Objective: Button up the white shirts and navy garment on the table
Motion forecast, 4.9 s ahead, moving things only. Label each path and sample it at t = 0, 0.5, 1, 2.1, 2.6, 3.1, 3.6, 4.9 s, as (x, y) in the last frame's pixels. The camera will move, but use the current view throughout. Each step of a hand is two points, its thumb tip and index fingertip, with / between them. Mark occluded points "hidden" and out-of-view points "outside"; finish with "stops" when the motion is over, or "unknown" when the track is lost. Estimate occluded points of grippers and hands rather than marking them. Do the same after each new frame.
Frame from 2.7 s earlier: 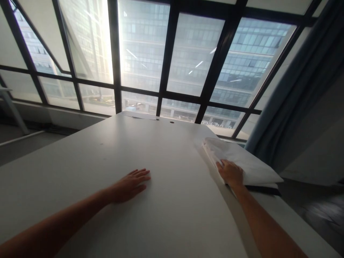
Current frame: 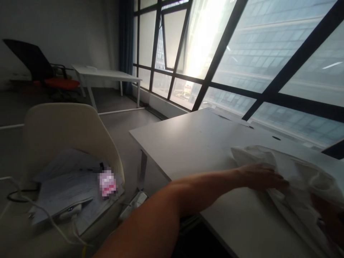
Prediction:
white button-up shirt: hidden (275, 183) (284, 198) (316, 251) outside outside outside outside

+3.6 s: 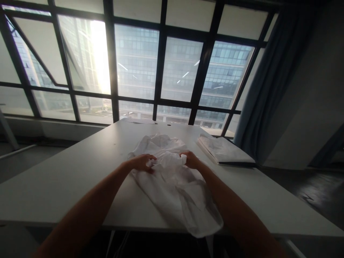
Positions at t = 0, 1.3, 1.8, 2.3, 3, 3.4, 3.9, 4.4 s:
white button-up shirt: (172, 178) (177, 175) (174, 178) (171, 181) (171, 191) (161, 180) (165, 183) (164, 184)
left hand: (152, 173)/(157, 159) (159, 166)/(160, 155) (170, 171)/(169, 169) (102, 129)/(101, 128) (159, 169)/(157, 169) (155, 153)/(153, 148) (166, 149)/(165, 156) (162, 152)/(164, 153)

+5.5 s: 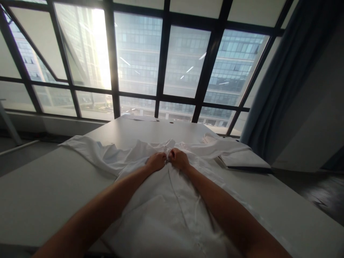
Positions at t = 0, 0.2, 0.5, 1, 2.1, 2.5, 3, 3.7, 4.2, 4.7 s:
right hand: (170, 154)/(169, 155) (166, 156)/(166, 156) (168, 155)/(166, 155) (168, 155)/(166, 156) (166, 156)/(166, 159) (165, 157)/(165, 156) (167, 158)/(167, 160) (179, 156)/(175, 151) (167, 155)/(169, 157) (167, 155)/(168, 156)

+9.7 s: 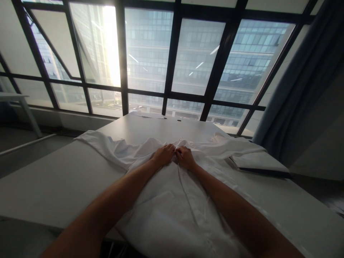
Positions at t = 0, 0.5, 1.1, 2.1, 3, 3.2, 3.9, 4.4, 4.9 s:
white button-up shirt: (176, 191) (175, 190) (176, 191) (176, 191) (175, 192) (176, 192) (178, 190) (174, 180) (178, 172)
left hand: (173, 152)/(173, 152) (172, 154)/(172, 153) (172, 156)/(172, 156) (171, 153)/(173, 153) (173, 153)/(172, 153) (172, 155)/(172, 156) (171, 154)/(171, 155) (155, 130)/(155, 130) (171, 159)/(172, 153)
right hand: (176, 152)/(175, 153) (174, 155)/(174, 155) (175, 156)/(173, 155) (178, 152)/(174, 151) (175, 152)/(175, 152) (174, 155)/(175, 155) (185, 146)/(186, 145) (197, 133)/(197, 135) unknown

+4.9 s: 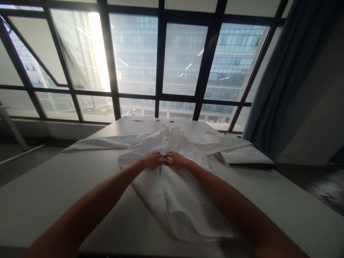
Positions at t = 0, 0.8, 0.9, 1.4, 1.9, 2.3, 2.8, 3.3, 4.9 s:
white button-up shirt: (171, 173) (174, 190) (174, 192) (175, 191) (176, 194) (175, 193) (175, 193) (175, 194) (173, 175)
left hand: (164, 162)/(165, 156) (170, 163)/(168, 163) (170, 162)/(168, 162) (170, 161)/(170, 163) (172, 164)/(171, 166) (171, 165)/(170, 166) (170, 167)/(170, 166) (170, 164)/(169, 164) (167, 164)/(164, 166)

